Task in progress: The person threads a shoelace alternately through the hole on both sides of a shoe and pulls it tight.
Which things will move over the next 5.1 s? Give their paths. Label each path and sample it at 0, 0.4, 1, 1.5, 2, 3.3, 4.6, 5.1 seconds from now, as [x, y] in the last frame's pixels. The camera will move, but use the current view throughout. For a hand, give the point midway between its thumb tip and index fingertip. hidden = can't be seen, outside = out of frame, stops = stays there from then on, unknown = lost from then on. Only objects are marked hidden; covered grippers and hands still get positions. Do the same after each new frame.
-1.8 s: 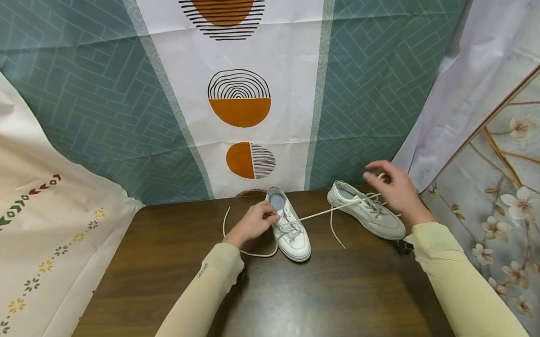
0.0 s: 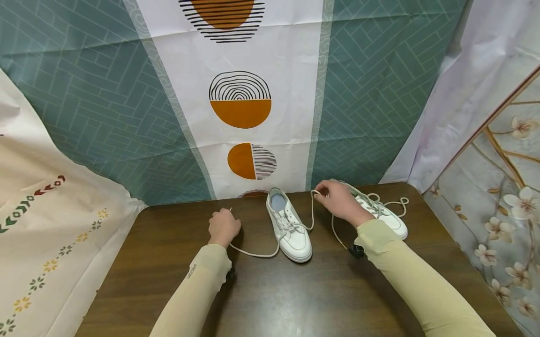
left hand: [231, 220] [230, 223] [288, 206] [290, 220] [288, 221] [286, 212] [285, 212] [289, 221]
right hand: [313, 195] [311, 207] [292, 203] [313, 196] [304, 221] [300, 222] [295, 221] [295, 221]

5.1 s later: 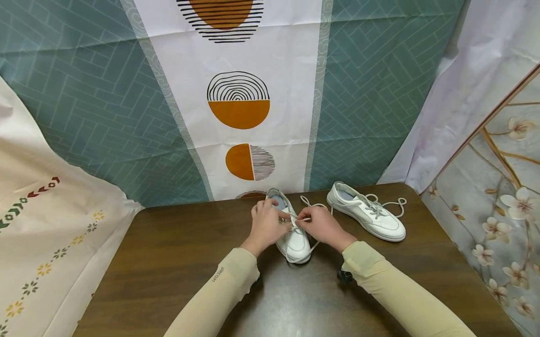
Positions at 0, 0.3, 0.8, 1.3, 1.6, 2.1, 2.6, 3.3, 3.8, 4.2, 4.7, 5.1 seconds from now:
white shoelace: [296, 226] [297, 226] [298, 227] [291, 227] [289, 222] [289, 224] [288, 222] stops
left hand: [288, 223] [291, 224] [290, 223] [271, 202] [249, 190] [272, 223] [255, 200] [230, 192] [231, 195] [232, 197] [229, 198] [232, 190]
right hand: [294, 223] [293, 223] [300, 233] [298, 236] [298, 237] [297, 237] [298, 238] [298, 238] [297, 228] [292, 217] [298, 204] [285, 201]

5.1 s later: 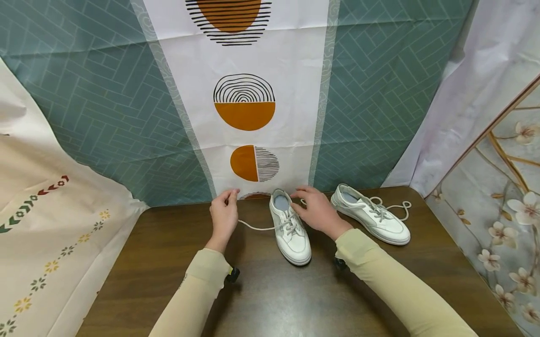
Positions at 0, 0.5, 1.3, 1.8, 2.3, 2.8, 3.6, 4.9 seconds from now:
left hand: [236, 191] [272, 214] [277, 219] [279, 222] [281, 224] [280, 215] [277, 208] [276, 210]
right hand: [289, 202] [284, 217] [283, 221] [284, 222] [284, 222] [283, 219] [301, 191] [306, 198]

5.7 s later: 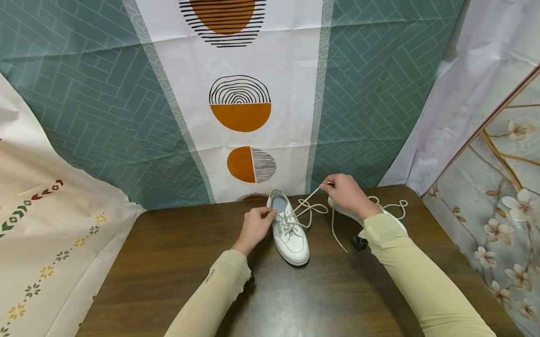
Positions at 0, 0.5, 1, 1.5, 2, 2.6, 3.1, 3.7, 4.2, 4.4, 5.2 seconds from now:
white shoelace: [294, 217] [293, 217] [291, 223] [290, 227] stops
left hand: [273, 211] [274, 211] [274, 211] [277, 213] [274, 217] [275, 206] [280, 211] [287, 215] [288, 220] stops
right hand: [318, 187] [312, 190] [285, 251] [307, 215] [316, 216] [314, 176] [315, 179] [298, 210] [295, 215] stops

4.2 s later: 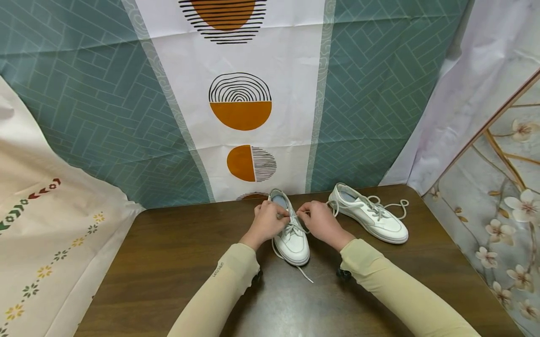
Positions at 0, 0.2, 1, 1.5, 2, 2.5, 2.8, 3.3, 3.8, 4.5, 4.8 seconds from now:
white shoelace: [292, 228] [292, 228] [292, 228] [290, 228] [288, 222] [288, 223] [286, 220] [282, 221] [278, 218] [278, 218] [278, 224]
left hand: [288, 219] [288, 219] [289, 220] [288, 216] [268, 196] [272, 218] [257, 207] [210, 196] [181, 204] [180, 206] [203, 198]

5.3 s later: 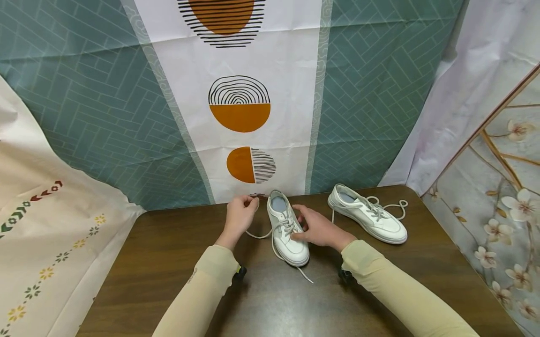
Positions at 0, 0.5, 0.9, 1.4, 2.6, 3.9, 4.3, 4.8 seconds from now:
white shoelace: [279, 226] [280, 227] [281, 225] [281, 230] [276, 239] [284, 229] stops
left hand: [253, 203] [256, 217] [268, 230] [272, 234] [259, 196] [283, 202] [287, 208] [274, 207]
right hand: [290, 221] [294, 228] [289, 220] [285, 221] [283, 213] [286, 197] [284, 199] [286, 209]

